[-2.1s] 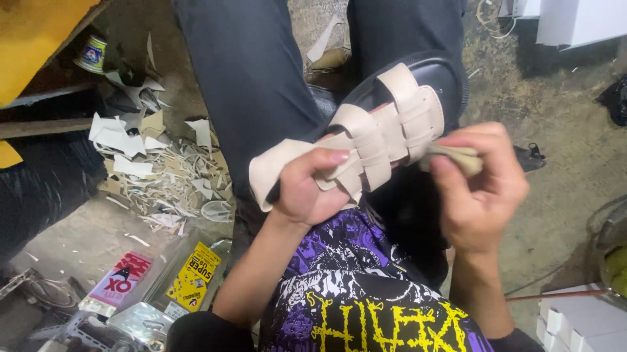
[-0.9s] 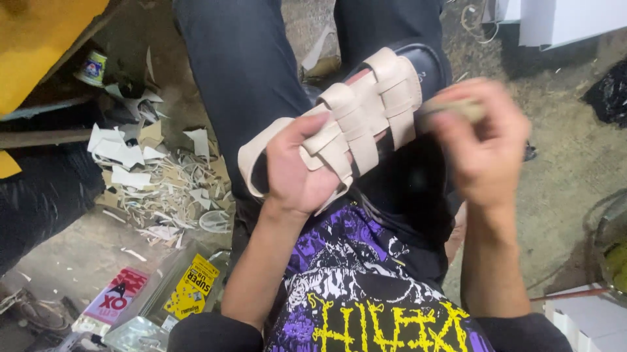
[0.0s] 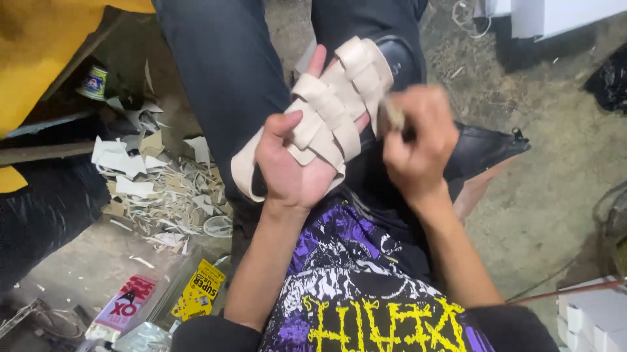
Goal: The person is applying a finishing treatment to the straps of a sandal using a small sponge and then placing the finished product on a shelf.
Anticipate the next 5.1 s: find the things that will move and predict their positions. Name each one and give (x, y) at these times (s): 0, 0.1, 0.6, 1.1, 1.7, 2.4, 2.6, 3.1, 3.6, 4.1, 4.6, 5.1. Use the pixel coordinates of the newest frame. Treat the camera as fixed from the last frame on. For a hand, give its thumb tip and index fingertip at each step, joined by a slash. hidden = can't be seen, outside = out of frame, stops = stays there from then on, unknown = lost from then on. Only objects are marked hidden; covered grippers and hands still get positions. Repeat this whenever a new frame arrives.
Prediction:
cream strap sandal with black sole: (331, 112) (330, 107) (328, 84) (324, 86) (320, 83) (314, 83) (312, 83) (313, 84) (320, 98) (316, 91) (312, 90) (296, 87)
small beige sponge: (392, 114) (417, 94) (418, 104) (389, 102) (368, 75) (368, 85) (367, 78) (380, 91) (404, 118) (343, 139) (399, 135) (391, 117)
left hand: (298, 112)/(321, 51) (282, 101)/(320, 45) (272, 74)/(305, 28) (273, 83)/(298, 31) (279, 74)/(301, 35) (271, 81)/(304, 29) (275, 83)/(301, 29) (272, 82)/(305, 28) (300, 98)/(332, 79) (286, 82)/(321, 60) (337, 103)/(322, 93) (285, 92)/(300, 89)
right hand: (401, 122)/(390, 112) (399, 88)/(406, 89) (400, 97)/(404, 95) (388, 94)/(385, 100) (363, 60)/(365, 60) (392, 75)/(376, 85) (381, 61)/(366, 60) (383, 85)/(383, 85) (380, 116)/(389, 103) (342, 125)/(339, 131) (386, 128)/(388, 121) (379, 110)/(382, 104)

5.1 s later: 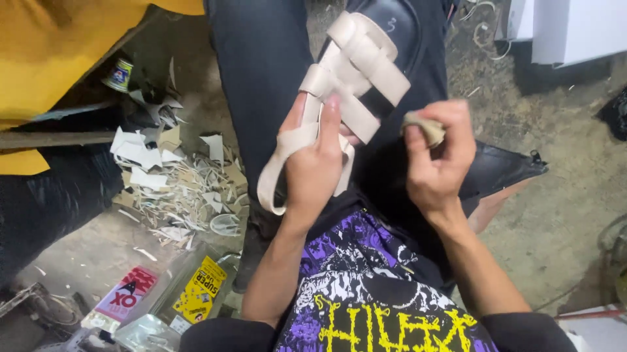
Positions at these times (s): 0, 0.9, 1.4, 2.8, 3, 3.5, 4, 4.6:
cream strap sandal with black sole: (341, 93) (370, 92) (354, 93) (403, 121) (380, 157) (376, 149) (357, 117) (354, 114)
small beige sponge: (425, 128) (462, 153) (405, 110) (471, 179) (539, 170) (435, 178) (391, 129) (378, 135)
left hand: (331, 96)/(343, 95) (378, 108)/(356, 87) (343, 118)/(341, 99) (417, 236)/(386, 164) (415, 208)/(410, 152) (397, 177)/(399, 154) (380, 147)/(379, 151) (379, 143)/(373, 150)
right hand: (414, 120)/(417, 115) (448, 142)/(456, 137) (394, 99)/(399, 94) (453, 168)/(461, 164) (525, 163)/(536, 162) (414, 169)/(421, 161) (380, 115)/(385, 116) (368, 120)/(367, 121)

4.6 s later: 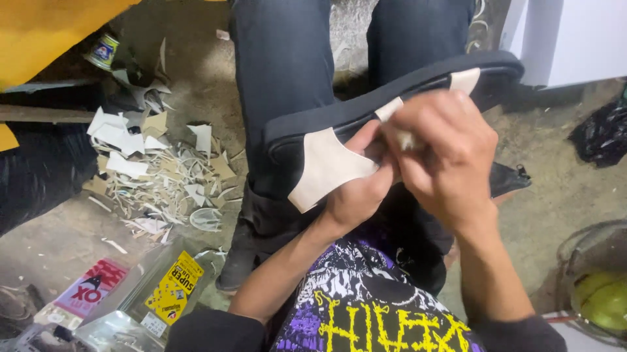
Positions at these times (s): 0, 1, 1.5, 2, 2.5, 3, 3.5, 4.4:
cream strap sandal with black sole: (377, 117) (380, 101) (373, 99) (379, 99) (383, 99) (381, 103) (384, 101) (349, 154)
small beige sponge: (405, 139) (419, 109) (419, 88) (411, 110) (392, 143) (392, 154) (365, 169) (510, 223)
left hand: (399, 148)/(393, 154) (377, 114)/(391, 88) (356, 111)/(387, 89) (353, 106)/(398, 86) (349, 89)/(390, 85) (345, 87)/(392, 85) (346, 79)/(395, 72) (324, 175)/(326, 192)
right hand: (396, 123)/(395, 125) (417, 118)/(417, 93) (418, 99)/(419, 77) (408, 106)/(405, 96) (382, 141)/(385, 129) (383, 153)/(383, 141) (358, 168)/(361, 155) (479, 225)/(487, 194)

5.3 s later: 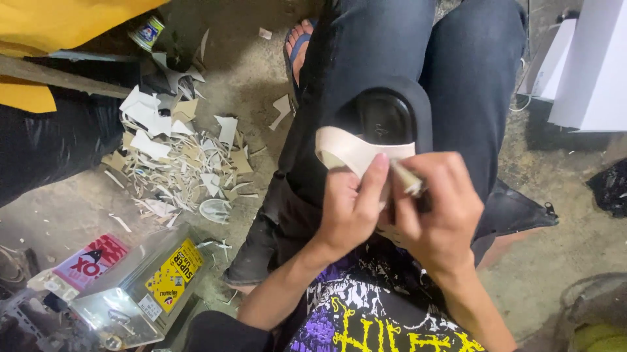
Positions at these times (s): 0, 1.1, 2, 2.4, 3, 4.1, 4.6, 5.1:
cream strap sandal with black sole: (382, 147) (395, 171) (397, 166) (394, 170) (398, 165) (398, 165) stops
small beige sponge: (407, 179) (502, 128) (456, 148) (506, 137) (466, 138) (468, 173) (448, 154) (453, 165)
left hand: (385, 160)/(381, 201) (378, 167)/(377, 216) (381, 163)/(384, 210) (379, 168)/(378, 216) (384, 165)/(381, 211) (384, 163)/(385, 211) stops
right hand: (403, 173)/(403, 168) (493, 118)/(498, 120) (456, 141)/(457, 149) (488, 123)/(499, 127) (465, 135)/(470, 132) (453, 160)/(471, 160) (445, 138)/(458, 152) (438, 154)/(459, 156)

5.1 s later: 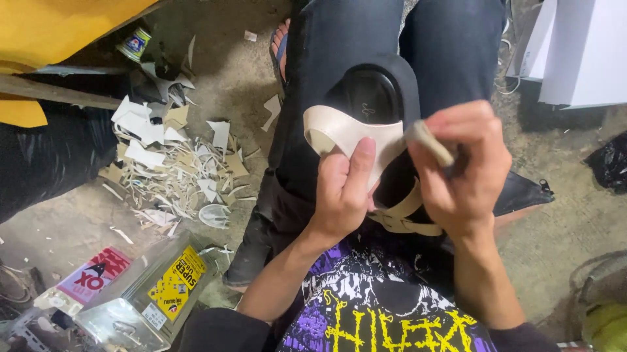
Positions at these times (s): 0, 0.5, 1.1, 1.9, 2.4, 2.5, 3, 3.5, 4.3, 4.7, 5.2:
cream strap sandal with black sole: (379, 145) (384, 150) (425, 149) (437, 158) (426, 157) (403, 164) (430, 165) (443, 157) (430, 155) (426, 164) (416, 159)
small beige sponge: (430, 144) (474, 110) (500, 149) (626, 182) (563, 230) (524, 208) (521, 218) (481, 192) (490, 184) (506, 184) (472, 198)
left hand: (371, 145)/(372, 199) (378, 149)/(377, 193) (466, 215)/(466, 174) (494, 213)/(521, 185) (461, 232)/(489, 231) (456, 233)/(466, 216) (509, 238)/(485, 215) (492, 170)/(490, 151) (470, 178)/(480, 175) (481, 158)/(464, 193) (486, 154)/(499, 163)
right hand: (414, 134)/(435, 134) (455, 99)/(475, 94) (490, 150)/(495, 137) (609, 161)/(621, 171) (554, 224)/(554, 213) (524, 201)/(521, 199) (513, 216)/(513, 207) (489, 192)/(480, 178) (502, 198)/(490, 177) (509, 185)/(507, 165) (482, 205)/(481, 188)

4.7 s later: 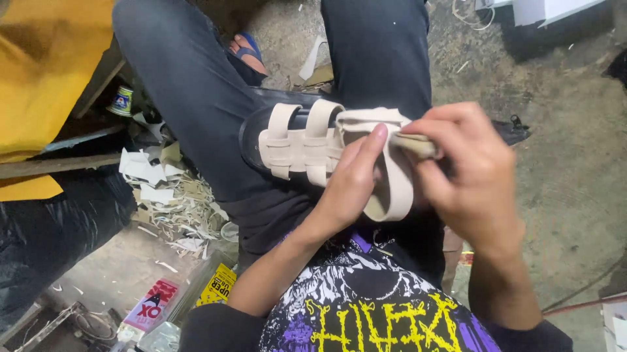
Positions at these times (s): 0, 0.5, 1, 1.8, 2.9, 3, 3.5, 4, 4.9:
cream strap sandal with black sole: (331, 147) (327, 142) (326, 141) (326, 146) (317, 168) (319, 167) (324, 160) (279, 165) hidden
small beige sponge: (413, 145) (395, 167) (403, 167) (417, 148) (395, 240) (391, 241) (368, 213) (386, 138) hidden
left hand: (381, 126)/(380, 164) (383, 120)/(418, 122) (397, 128)/(410, 131) (386, 145)/(382, 170) (322, 249)/(325, 251) (323, 242)/(326, 248) (341, 230)/(317, 239) (302, 220)/(255, 221) unknown
right hand: (417, 144)/(407, 125) (410, 170)/(398, 154) (419, 173)/(405, 154) (419, 147)/(413, 141) (384, 248)/(384, 225) (378, 245)/(378, 227) (359, 210)/(355, 206) (375, 143)/(369, 139) outside

